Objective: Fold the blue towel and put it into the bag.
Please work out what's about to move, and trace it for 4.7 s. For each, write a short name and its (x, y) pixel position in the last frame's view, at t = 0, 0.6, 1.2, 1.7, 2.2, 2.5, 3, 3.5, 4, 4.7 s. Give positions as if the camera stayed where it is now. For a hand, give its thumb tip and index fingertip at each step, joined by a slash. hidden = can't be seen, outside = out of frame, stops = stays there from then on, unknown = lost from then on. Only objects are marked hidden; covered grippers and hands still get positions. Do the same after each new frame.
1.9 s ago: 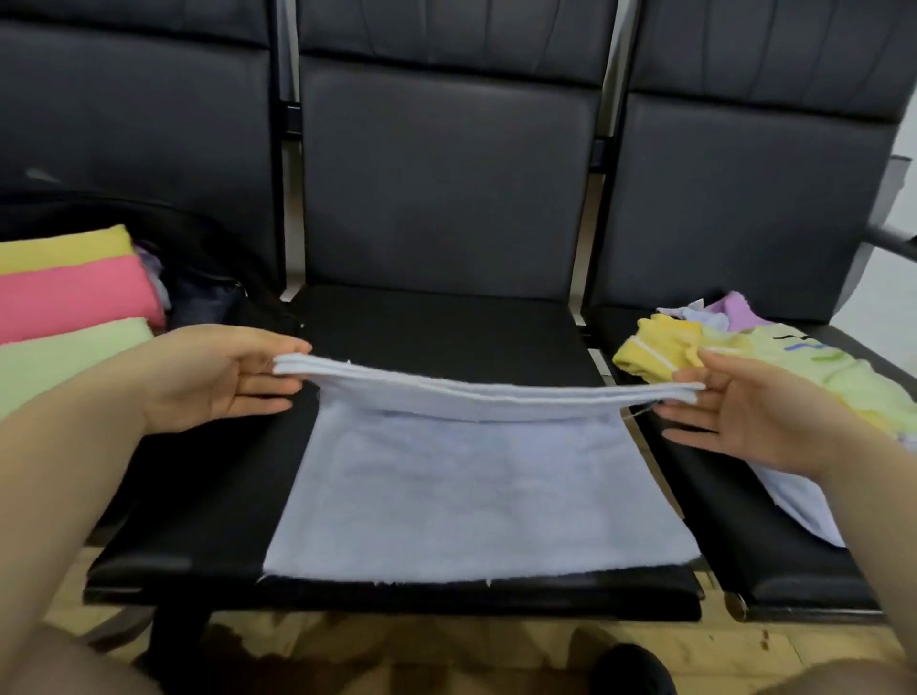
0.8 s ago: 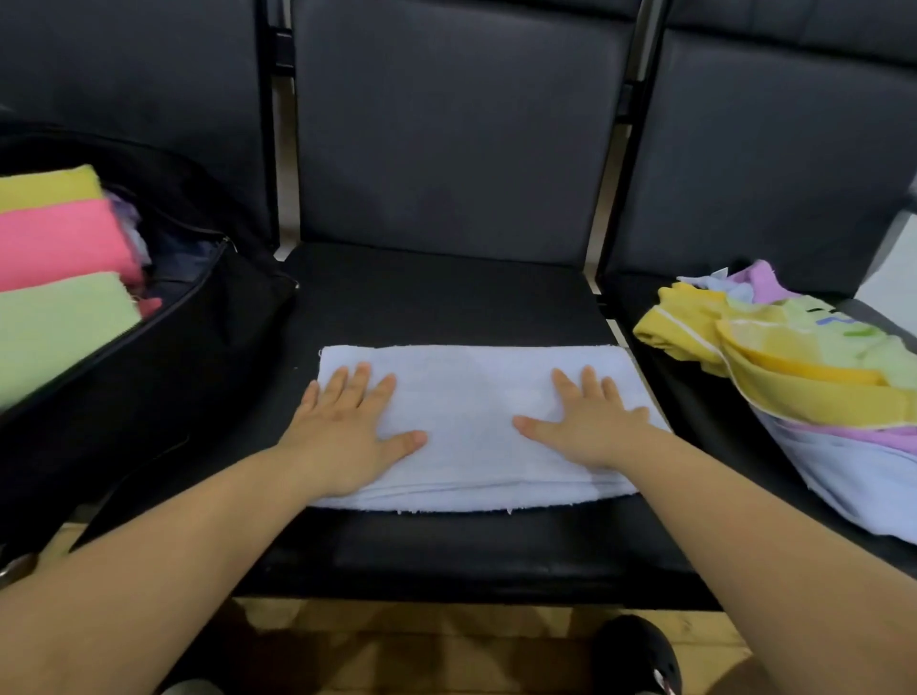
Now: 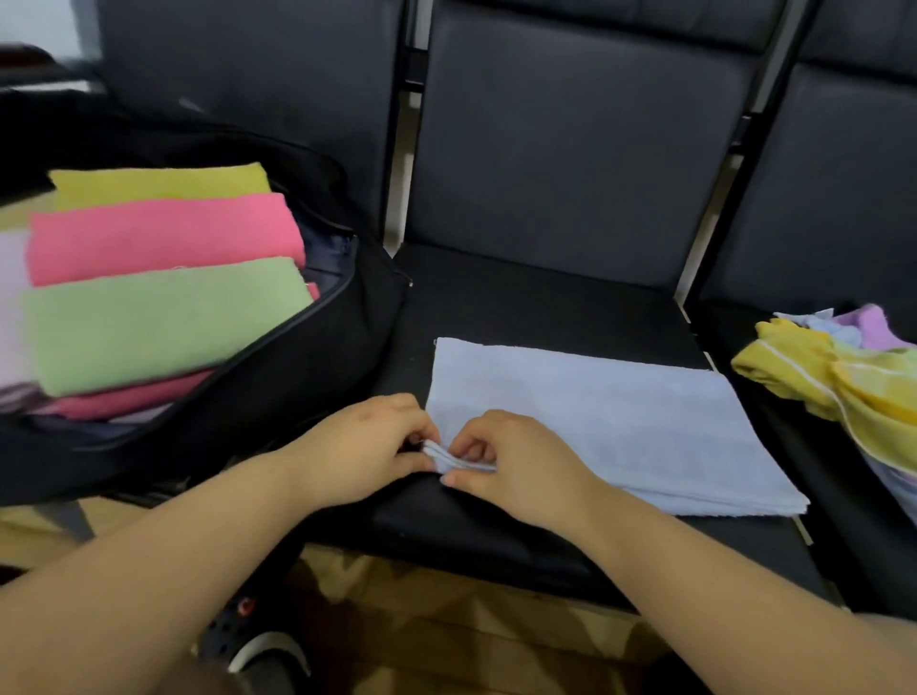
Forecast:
light blue towel: (602, 427) (589, 457) (748, 402) (693, 457) (703, 447) (677, 442) (673, 421) (637, 408) (667, 435) (564, 401)
left hand: (440, 460)/(444, 444) (449, 489)/(440, 437) (568, 292)/(563, 300) (594, 402)/(600, 372) (639, 480)/(625, 426) (603, 510)/(603, 446) (569, 370)/(568, 388) (555, 351)/(515, 374) (621, 361)/(583, 362) (512, 263)/(497, 305)
right hand: (432, 471)/(441, 447) (485, 454)/(521, 457) (766, 406)/(746, 428) (755, 459)/(774, 476) (664, 442)/(653, 401) (646, 512)/(628, 435) (687, 485)/(679, 431) (678, 416)/(682, 398) (667, 459)/(658, 400) (540, 391)/(564, 388)

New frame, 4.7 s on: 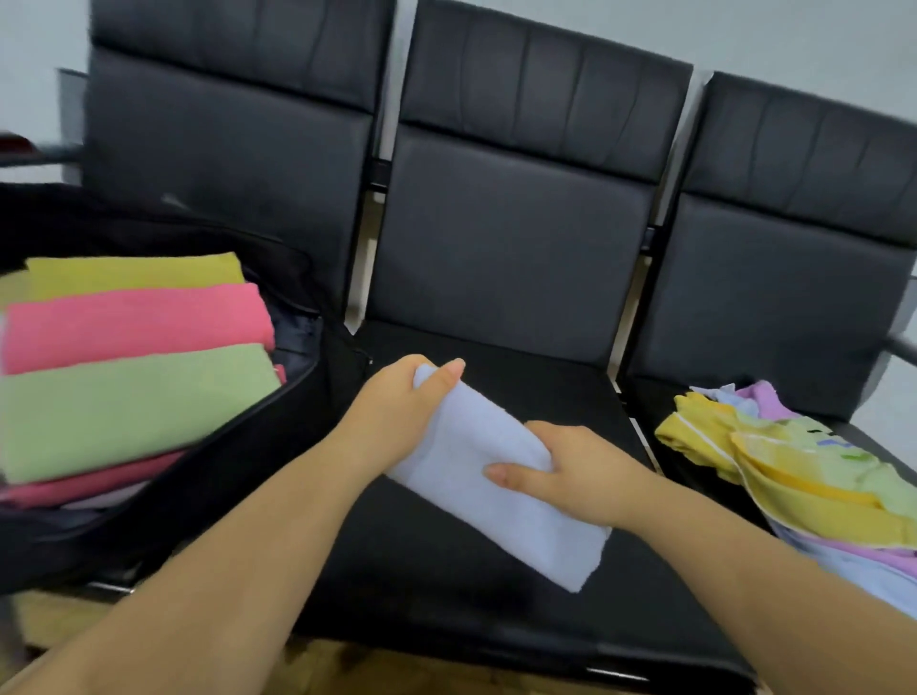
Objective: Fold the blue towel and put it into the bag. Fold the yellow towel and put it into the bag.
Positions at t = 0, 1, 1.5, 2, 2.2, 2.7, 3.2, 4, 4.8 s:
light blue towel: (494, 480) (180, 300) (118, 260) (162, 270) (161, 273) (147, 266) (142, 245) stops
yellow patterned towel: (788, 473) (788, 473) (788, 473) (788, 473) (788, 473) (788, 473) (788, 473) (784, 454) (819, 412)
left hand: (457, 355)/(445, 389) (45, 207)/(70, 223) (6, 194)/(1, 218) (71, 232)/(23, 212) (74, 240)/(50, 224) (103, 265)/(85, 249) (432, 345)/(432, 328) (790, 483)/(784, 457) (815, 350)/(824, 374)
right hand: (482, 467)/(504, 462) (197, 273)/(228, 258) (146, 215)/(157, 226) (183, 235)/(233, 213) (194, 243)/(217, 224) (138, 271)/(174, 251) (440, 385)/(445, 345) (812, 495)/(822, 489) (895, 409)/(846, 397)

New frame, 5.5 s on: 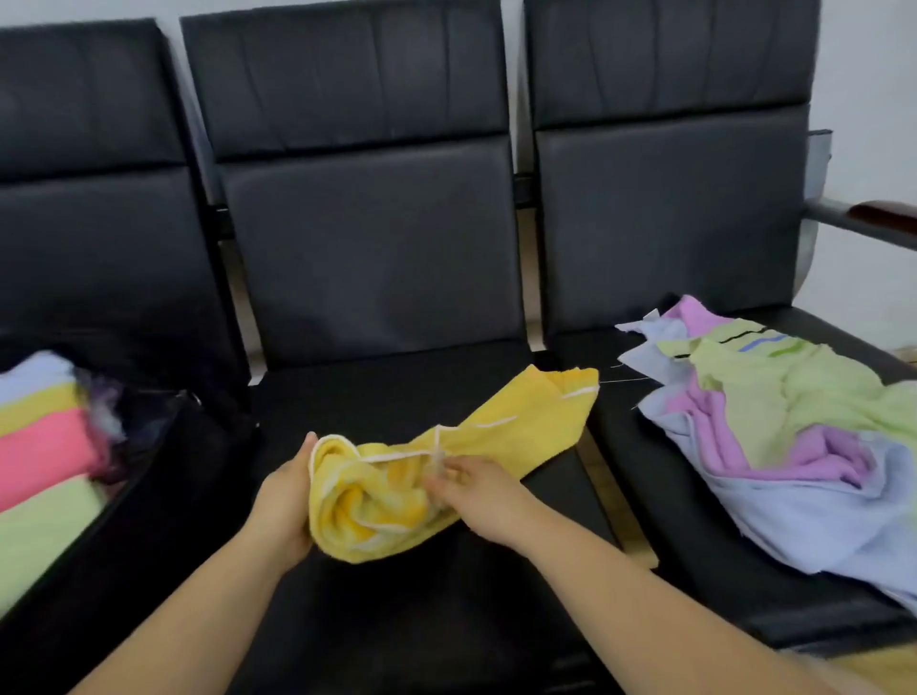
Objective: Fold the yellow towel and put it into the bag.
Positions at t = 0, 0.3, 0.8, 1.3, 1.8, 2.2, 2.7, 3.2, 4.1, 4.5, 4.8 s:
yellow patterned towel: (423, 480) (359, 562) (331, 684) outside outside outside outside outside (405, 519) (412, 466) (407, 460)
left hand: (321, 430)/(346, 459) (320, 513)/(320, 558) (358, 591)/(377, 564) (402, 610)/(388, 560) (412, 645)/(363, 629) (314, 656)/(314, 597) outside (217, 587)/(178, 634) (362, 474)/(330, 437) (370, 412)/(343, 384) (356, 393)/(340, 408)
right hand: (423, 467)/(438, 453) (411, 510)/(433, 485) (389, 580)/(402, 522) (426, 576)/(449, 561) (492, 550)/(519, 558) (517, 542)/(516, 550) (574, 666)/(558, 619) (584, 494)/(594, 527) (465, 450)/(497, 408) (456, 394)/(482, 362) (459, 374)/(482, 365)

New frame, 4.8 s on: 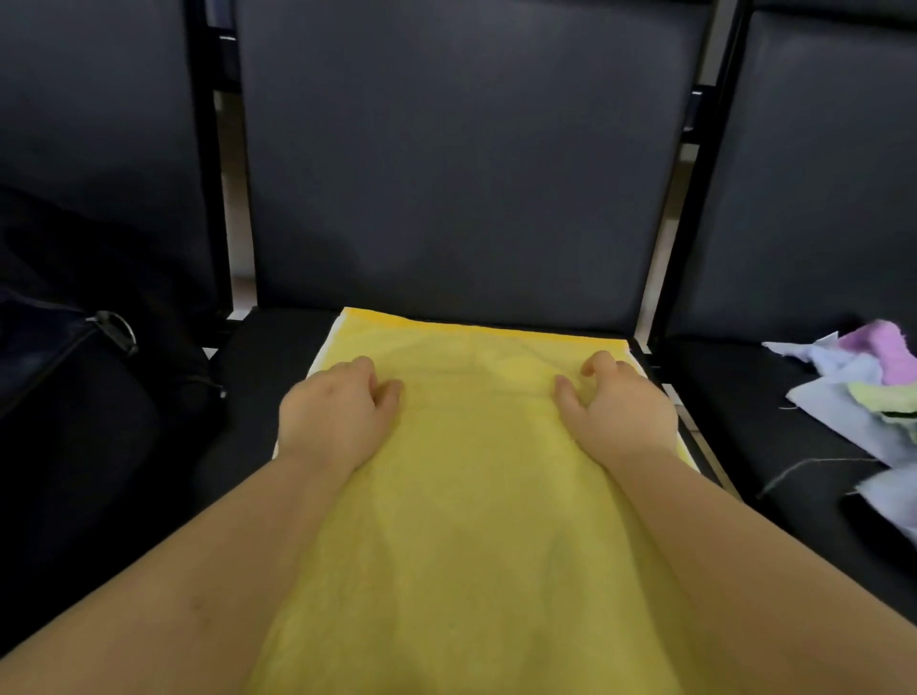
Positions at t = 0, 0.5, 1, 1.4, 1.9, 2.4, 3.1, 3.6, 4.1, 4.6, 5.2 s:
yellow patterned towel: (476, 509) (482, 580) outside outside outside hidden (521, 684) (504, 576) (518, 627) (527, 650) (509, 610)
left hand: (396, 368)/(367, 386) (312, 527)/(315, 454) outside outside/(206, 635) outside unknown
right hand: (559, 370)/(587, 362) (596, 528)/(629, 416) outside outside/(816, 692) outside unknown

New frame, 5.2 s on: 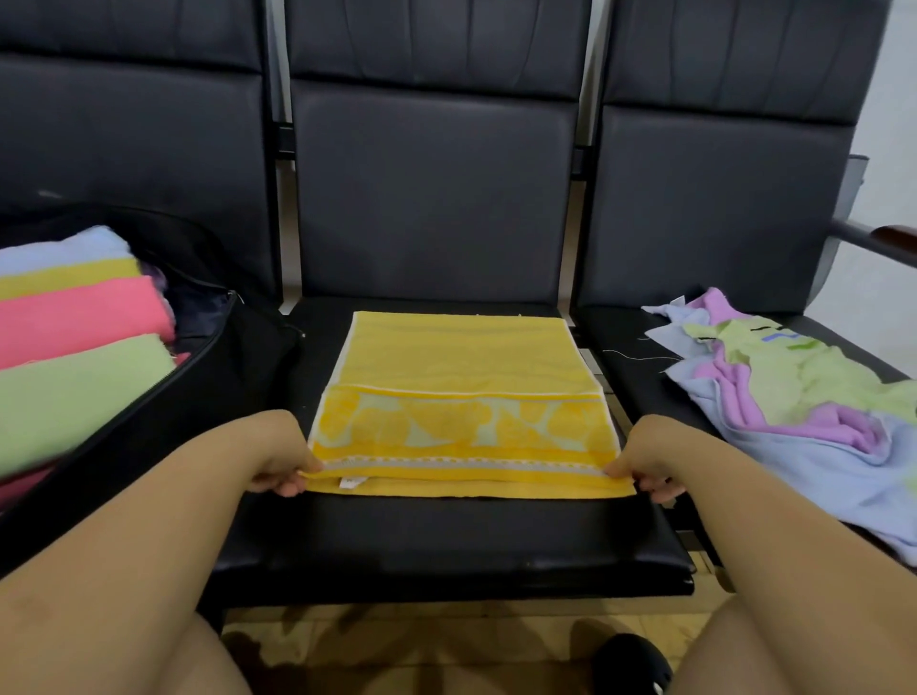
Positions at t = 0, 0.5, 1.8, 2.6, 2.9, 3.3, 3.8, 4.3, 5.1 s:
yellow patterned towel: (464, 406) (464, 408) (456, 435) (461, 456) (465, 461) (459, 461) (452, 443) (463, 433) (398, 468)
left hand: (318, 465)/(300, 479) (321, 456)/(317, 470) (295, 313)/(305, 301) (300, 507)/(309, 496) (342, 448)/(357, 423) (424, 437)/(396, 396) (373, 425)/(350, 384) (312, 514)/(314, 489) (291, 484)/(275, 465)
right hand: (602, 474)/(626, 471) (612, 467)/(617, 479) (603, 310)/(585, 296) (636, 453)/(621, 460) (568, 412)/(562, 414) (456, 439)/(482, 395) (508, 398)/(531, 367) (309, 517)/(317, 488) (341, 454)/(362, 440)

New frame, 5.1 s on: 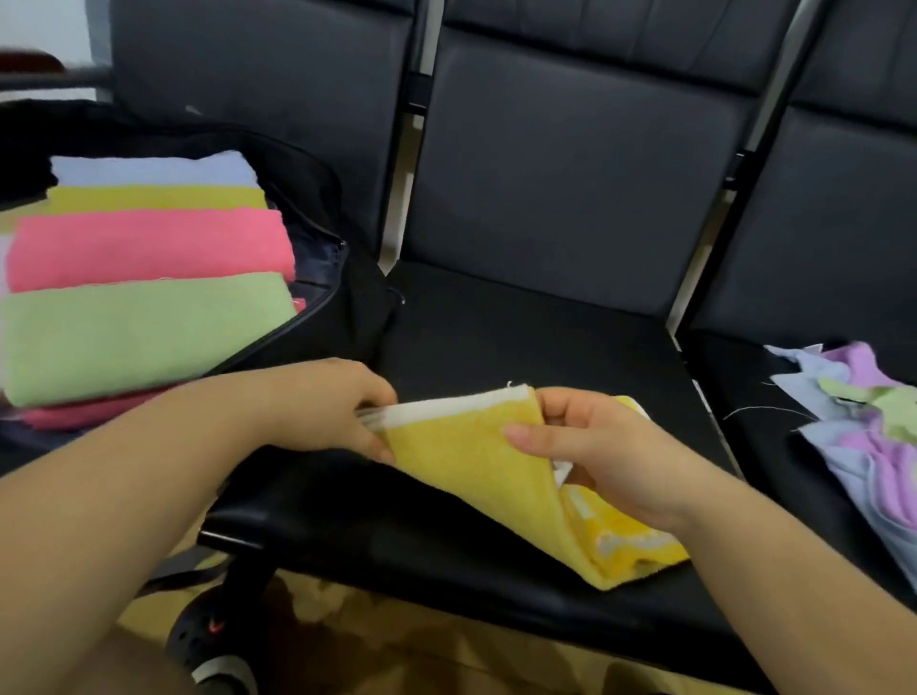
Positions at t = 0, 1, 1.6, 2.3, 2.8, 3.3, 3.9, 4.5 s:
yellow patterned towel: (523, 480) (634, 497) (664, 515) (606, 451) (581, 441) (574, 469) (514, 465) (276, 259)
left hand: (401, 466)/(384, 440) (572, 425)/(553, 411) (681, 556)/(638, 513) (549, 397)/(544, 414) (552, 383)/(519, 375) (572, 402)/(521, 392) (531, 357)/(501, 356) (161, 128)/(216, 186)
right hand: (491, 460)/(491, 440) (751, 508)/(772, 537) (674, 526)/(662, 482) (668, 480)/(672, 432) (652, 441)/(652, 435) (645, 463)/(627, 462) (473, 398)/(483, 417) (189, 154)/(273, 227)

